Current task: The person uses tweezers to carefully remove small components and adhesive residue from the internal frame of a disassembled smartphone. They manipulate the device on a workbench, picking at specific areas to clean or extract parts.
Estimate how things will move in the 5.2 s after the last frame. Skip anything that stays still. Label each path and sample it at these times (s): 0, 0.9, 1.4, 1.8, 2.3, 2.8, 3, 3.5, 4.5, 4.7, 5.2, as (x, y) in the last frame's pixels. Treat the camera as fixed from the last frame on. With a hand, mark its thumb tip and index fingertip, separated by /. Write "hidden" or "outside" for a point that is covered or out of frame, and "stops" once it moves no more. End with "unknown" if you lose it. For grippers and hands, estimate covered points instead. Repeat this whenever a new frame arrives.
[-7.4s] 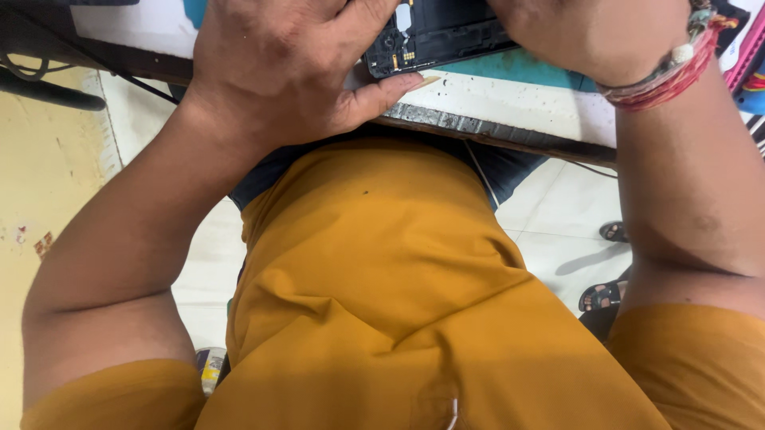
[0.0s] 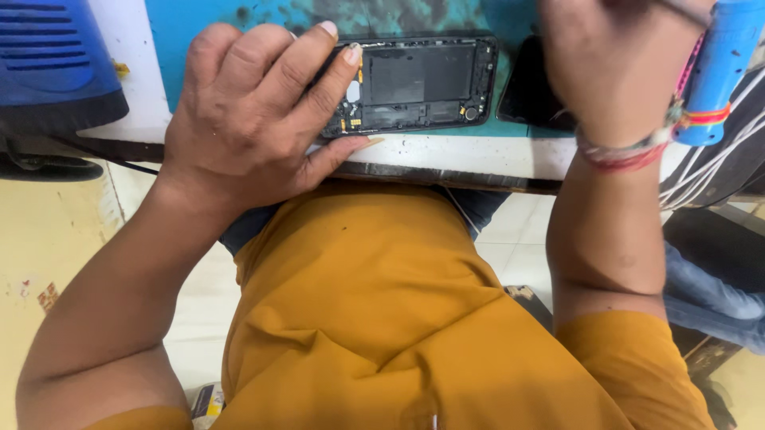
black smartphone frame: (406, 86) (399, 80) (401, 82) (399, 83) (398, 84) (398, 82) (398, 82) (399, 80) (394, 73) (394, 69) (392, 84)
metal tweezers: (681, 10) (517, 43) (525, 30) (505, 60) (505, 62) (505, 60) (505, 59) (505, 57) (500, 49) (545, 28) (439, 68)
left hand: (347, 139)/(337, 57) (350, 136)/(337, 48) (350, 136)/(337, 50) (347, 137)/(336, 46) (351, 132)/(334, 48) (351, 134)/(335, 48) (353, 132)/(335, 46) (347, 135)/(344, 58) (348, 135)/(330, 45) (347, 131)/(328, 44) (352, 143)/(329, 63)
right hand: outside (431, 44)/(438, 33) (441, 46)/(440, 32) (428, 54)/(434, 40) (440, 59)/(438, 42) (440, 58)/(436, 37) (438, 58)/(434, 37) (438, 54)/(435, 33) (433, 43)/(434, 37) (463, 26)/(475, 37) (413, 53)/(403, 40)

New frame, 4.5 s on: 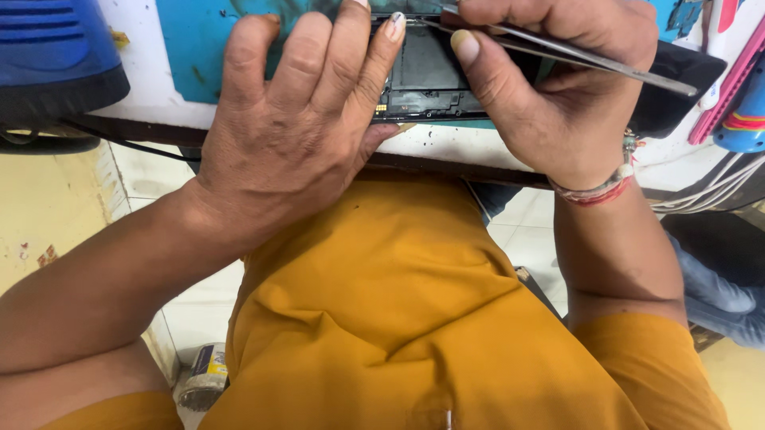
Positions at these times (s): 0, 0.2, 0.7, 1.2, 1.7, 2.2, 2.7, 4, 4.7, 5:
black smartphone frame: (430, 68) (431, 64) (429, 82) (430, 86) (420, 135) (417, 172) (423, 182) (414, 171) (409, 98) (408, 84)
metal tweezers: (557, 50) (617, 32) (488, 70) (518, 109) (549, 150) (534, 201) (534, 206) (526, 182) (550, 86) (566, 79)
left hand: (374, 134)/(363, 35) (373, 129)/(360, 33) (379, 143)/(361, 57) (382, 148)/(358, 90) (415, 162)/(373, 92) (426, 170)/(426, 155) (432, 182)/(437, 166) (434, 178)/(438, 164) (393, 166)/(362, 76) (384, 140)/(380, 19)
right hand: (479, 38)/(482, 32) (518, 22)/(532, 35) (458, 51)/(452, 38) unknown

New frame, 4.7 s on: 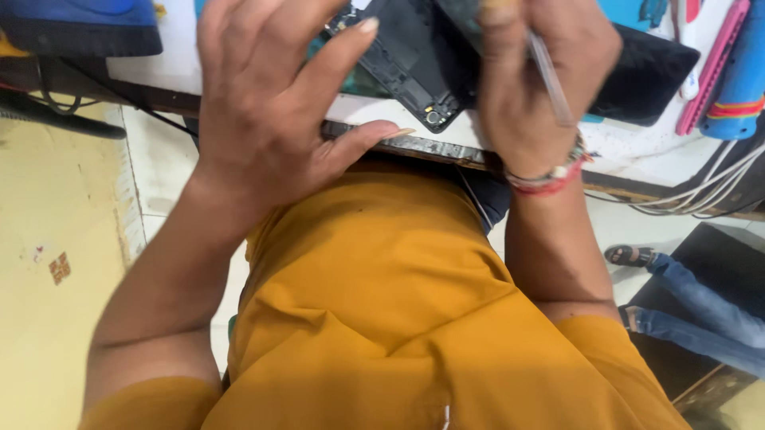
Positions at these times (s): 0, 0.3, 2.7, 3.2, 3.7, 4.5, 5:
metal tweezers: (534, 48) (550, 45) (521, 38) (478, 67) (501, 42) (472, 49) (475, 50)
left hand: (390, 128)/(361, 26) (383, 111)/outside unknown
right hand: outside/(498, 5) outside outside/(471, 3) (437, 8)/(447, 17) outside/(476, 17) (441, 4)/(454, 1) outside/(457, 5)

